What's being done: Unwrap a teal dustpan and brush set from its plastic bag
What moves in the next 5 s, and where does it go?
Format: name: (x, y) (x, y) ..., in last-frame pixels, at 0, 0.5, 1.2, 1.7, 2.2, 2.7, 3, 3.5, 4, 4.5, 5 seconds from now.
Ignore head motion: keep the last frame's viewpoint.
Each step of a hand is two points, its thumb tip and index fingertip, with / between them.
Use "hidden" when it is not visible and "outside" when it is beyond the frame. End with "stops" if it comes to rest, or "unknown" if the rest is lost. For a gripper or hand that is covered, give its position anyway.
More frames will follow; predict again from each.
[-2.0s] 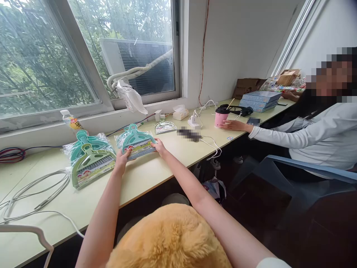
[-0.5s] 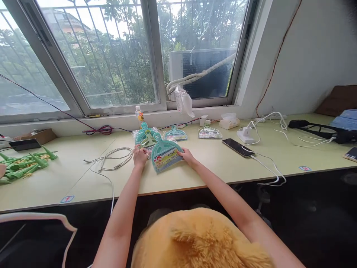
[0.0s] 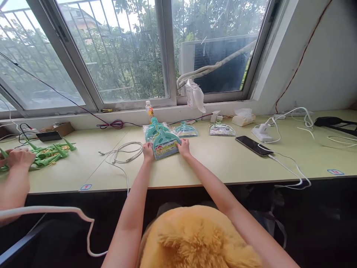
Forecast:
packaged teal dustpan and brush set: (165, 143) (165, 138) (163, 130) (162, 130) (163, 130) (169, 133) stops
teal dustpan: (185, 130) (185, 130) (185, 130) (184, 130) (197, 142) stops
small teal hand brush: (185, 130) (185, 130) (185, 130) (183, 129) (197, 140) stops
clear plastic bag: (185, 131) (185, 131) (185, 131) (183, 131) (196, 142) stops
colorful paper label card: (187, 133) (187, 133) (187, 133) (184, 133) (198, 146) (201, 145) stops
left hand: (149, 143)/(152, 143) (159, 146)/(147, 135) (165, 132)/(167, 132) (166, 133)/(167, 134) (167, 133)/(167, 134) (174, 133)/(174, 136) (172, 135)/(172, 136) (172, 134)/(170, 135) unknown
right hand: (176, 143)/(178, 141) (173, 141)/(175, 138) (168, 136)/(172, 135) (179, 134)/(183, 130) (203, 144)/(202, 140) (207, 142)/(208, 137) stops

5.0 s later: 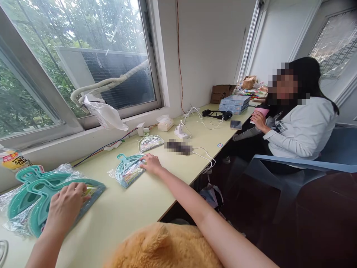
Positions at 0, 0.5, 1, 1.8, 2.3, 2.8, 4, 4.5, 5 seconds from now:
teal dustpan: (130, 169) (130, 169) (130, 169) (129, 171) (130, 171) (131, 170) (131, 168) (134, 171) (124, 174)
small teal hand brush: (129, 167) (129, 167) (129, 167) (128, 169) (129, 169) (129, 168) (130, 166) (132, 169) (123, 171)
left hand: (87, 192)/(85, 193) (94, 190)/(96, 192) (88, 188)/(85, 193) (77, 187)/(77, 190) (81, 189)/(82, 191) (83, 190)/(82, 189) (84, 190)/(83, 191) (90, 185)/(92, 186) (109, 177)/(108, 176)
right hand: (139, 165)/(140, 161) (140, 165)/(140, 161) (140, 166)/(140, 161) (140, 166)/(139, 163) (141, 163)/(140, 162) (144, 163)/(141, 160) (146, 162)/(142, 161) (147, 157)/(143, 156) (138, 160)/(136, 159)

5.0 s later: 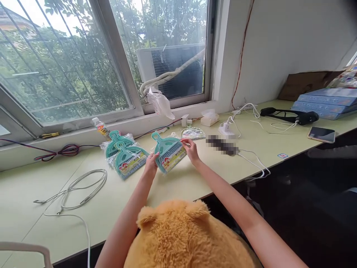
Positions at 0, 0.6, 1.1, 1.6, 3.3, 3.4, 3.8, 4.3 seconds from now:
teal dustpan: (169, 152) (164, 148) (169, 149) (173, 152) (177, 156) (177, 157) (175, 157) (158, 154)
small teal hand brush: (168, 150) (163, 146) (168, 148) (172, 152) (175, 154) (176, 156) (174, 155) (158, 152)
clear plastic bag: (168, 153) (162, 148) (127, 149) (21, 200) (46, 209) stops
colorful paper label card: (174, 158) (170, 154) (177, 150) (178, 152) (191, 162) (193, 161) (197, 163) (210, 171)
left hand: (159, 151)/(157, 150) (151, 149)/(153, 147) (115, 159)/(119, 151) (80, 163)/(43, 176) unknown
right hand: (181, 144)/(180, 143) (172, 151)/(175, 152) (178, 147)/(180, 144) (180, 150)/(182, 147) (190, 155)/(191, 150) (196, 156)/(195, 150) (198, 151)/(196, 140) (161, 150)/(163, 148)

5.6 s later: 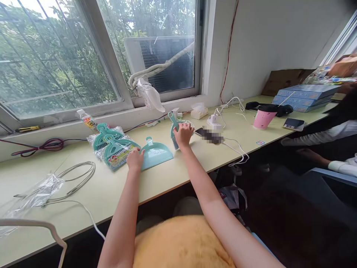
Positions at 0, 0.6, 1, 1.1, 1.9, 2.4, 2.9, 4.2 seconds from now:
teal dustpan: (156, 155) (155, 157) (158, 157) (160, 159) (161, 158) (167, 157) (168, 156) (144, 144)
small teal hand brush: (176, 132) (184, 141) (183, 142) (180, 139) (166, 153) (167, 155) (168, 156) (144, 143)
colorful paper label card: (194, 157) (194, 157) (194, 157) (194, 157) (194, 157) (194, 157) (194, 157) (172, 150)
left hand: (142, 151)/(141, 152) (142, 152)/(140, 156) (142, 151)/(143, 158) (145, 150)/(145, 159) (151, 153)/(150, 162) (148, 156)/(151, 147) (148, 155)/(154, 152) (144, 149)/(137, 143)
right hand: (177, 127)/(178, 126) (178, 137)/(177, 139) (178, 140)/(177, 140) (176, 138)/(175, 138) (162, 145)/(164, 145) (161, 152)/(162, 151) (159, 153)/(160, 152) (169, 148)/(168, 145)

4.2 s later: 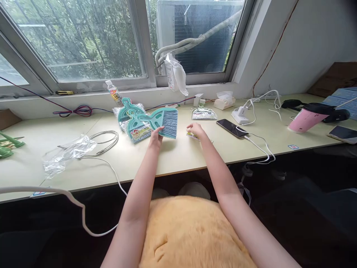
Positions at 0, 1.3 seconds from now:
teal dustpan: (165, 124) (177, 132)
small teal hand brush: (164, 122) (175, 129)
colorful paper label card: (192, 134) (184, 130)
left hand: (164, 128)/(158, 121) (176, 133)/(172, 126)
right hand: (186, 132)/(185, 129) (185, 118)/(188, 116)

